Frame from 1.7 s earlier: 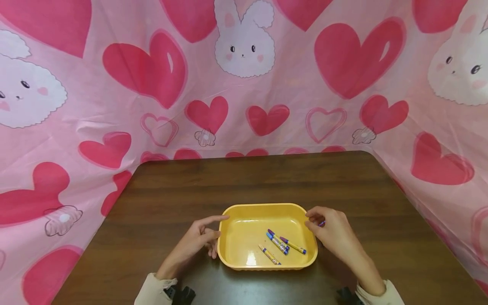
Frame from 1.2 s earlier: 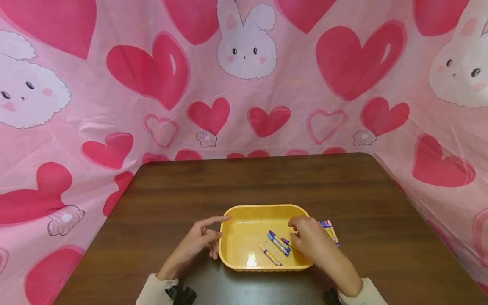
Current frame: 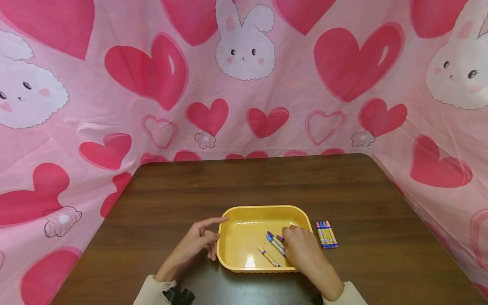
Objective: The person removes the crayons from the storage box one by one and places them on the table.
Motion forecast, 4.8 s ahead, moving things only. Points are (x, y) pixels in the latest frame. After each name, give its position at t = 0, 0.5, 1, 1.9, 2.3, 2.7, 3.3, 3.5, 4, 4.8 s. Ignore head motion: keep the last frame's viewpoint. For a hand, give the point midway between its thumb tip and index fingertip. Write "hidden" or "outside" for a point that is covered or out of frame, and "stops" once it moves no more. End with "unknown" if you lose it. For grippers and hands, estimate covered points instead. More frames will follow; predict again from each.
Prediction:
magenta-purple crayon with yellow wrapper: (287, 243) (285, 241) (285, 240) (288, 234) (291, 233) (302, 228) (328, 221) (335, 224) (337, 229) (335, 233)
right hand: (289, 246) (285, 245) (285, 243) (287, 236) (289, 234) (301, 228) (329, 221) (335, 221) (337, 229) (338, 232)

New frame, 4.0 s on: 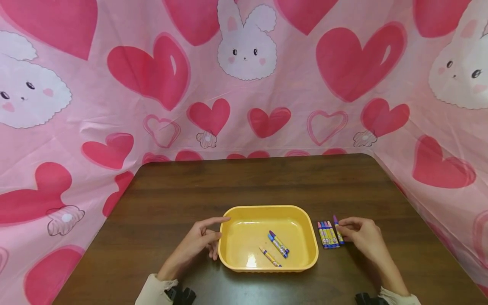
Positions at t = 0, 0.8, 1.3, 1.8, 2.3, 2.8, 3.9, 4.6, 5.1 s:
right hand: (339, 229) (339, 233) (340, 230) (340, 230) (338, 227) (329, 221) (285, 223) (280, 234) (282, 245)

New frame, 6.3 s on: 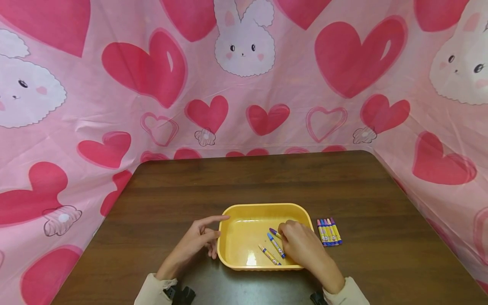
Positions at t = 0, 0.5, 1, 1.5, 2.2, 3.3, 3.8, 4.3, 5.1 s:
dark violet crayon with yellow wrapper: (281, 236) (279, 229) (282, 219) (315, 208) (343, 217) (341, 228) (340, 231) (340, 231) hidden
right hand: (285, 241) (278, 232) (283, 222) (317, 209) (346, 217) (349, 228) (343, 233) (344, 232) (335, 223)

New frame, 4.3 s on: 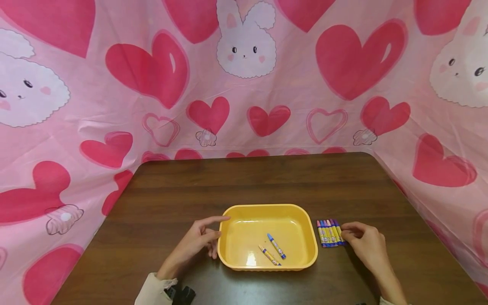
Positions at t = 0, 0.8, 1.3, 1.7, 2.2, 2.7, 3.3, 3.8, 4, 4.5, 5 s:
light blue crayon with yellow wrapper: (277, 246) (277, 246) (277, 246) (277, 246) (277, 246) (280, 246) (281, 239) (281, 229) (281, 226) (291, 223) (319, 217)
right hand: (344, 233) (335, 224) (312, 220) (291, 222) (278, 235) (283, 248) (280, 241) (279, 231) (280, 227) (292, 223) (322, 217)

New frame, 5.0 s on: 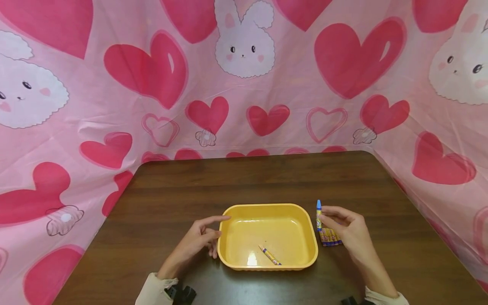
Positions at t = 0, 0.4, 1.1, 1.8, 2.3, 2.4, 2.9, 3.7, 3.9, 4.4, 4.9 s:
light blue crayon with yellow wrapper: (319, 216) (337, 217) (346, 227) stops
right hand: (322, 216) (340, 217) (347, 226) (346, 227) (346, 230) (347, 229) (348, 224) (323, 223) (305, 225) (269, 249) (271, 256)

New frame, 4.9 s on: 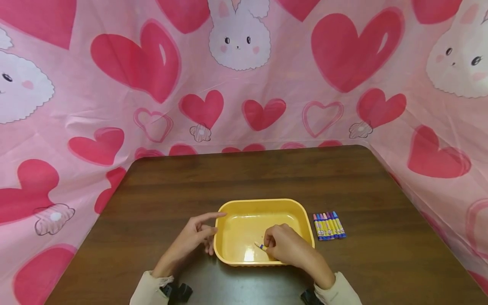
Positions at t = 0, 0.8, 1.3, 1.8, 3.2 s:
pale peach crayon with yellow wrapper: (267, 251) (267, 244) (267, 241) (269, 235) (341, 218)
right hand: (268, 252) (266, 246) (267, 243) (268, 239) (344, 218)

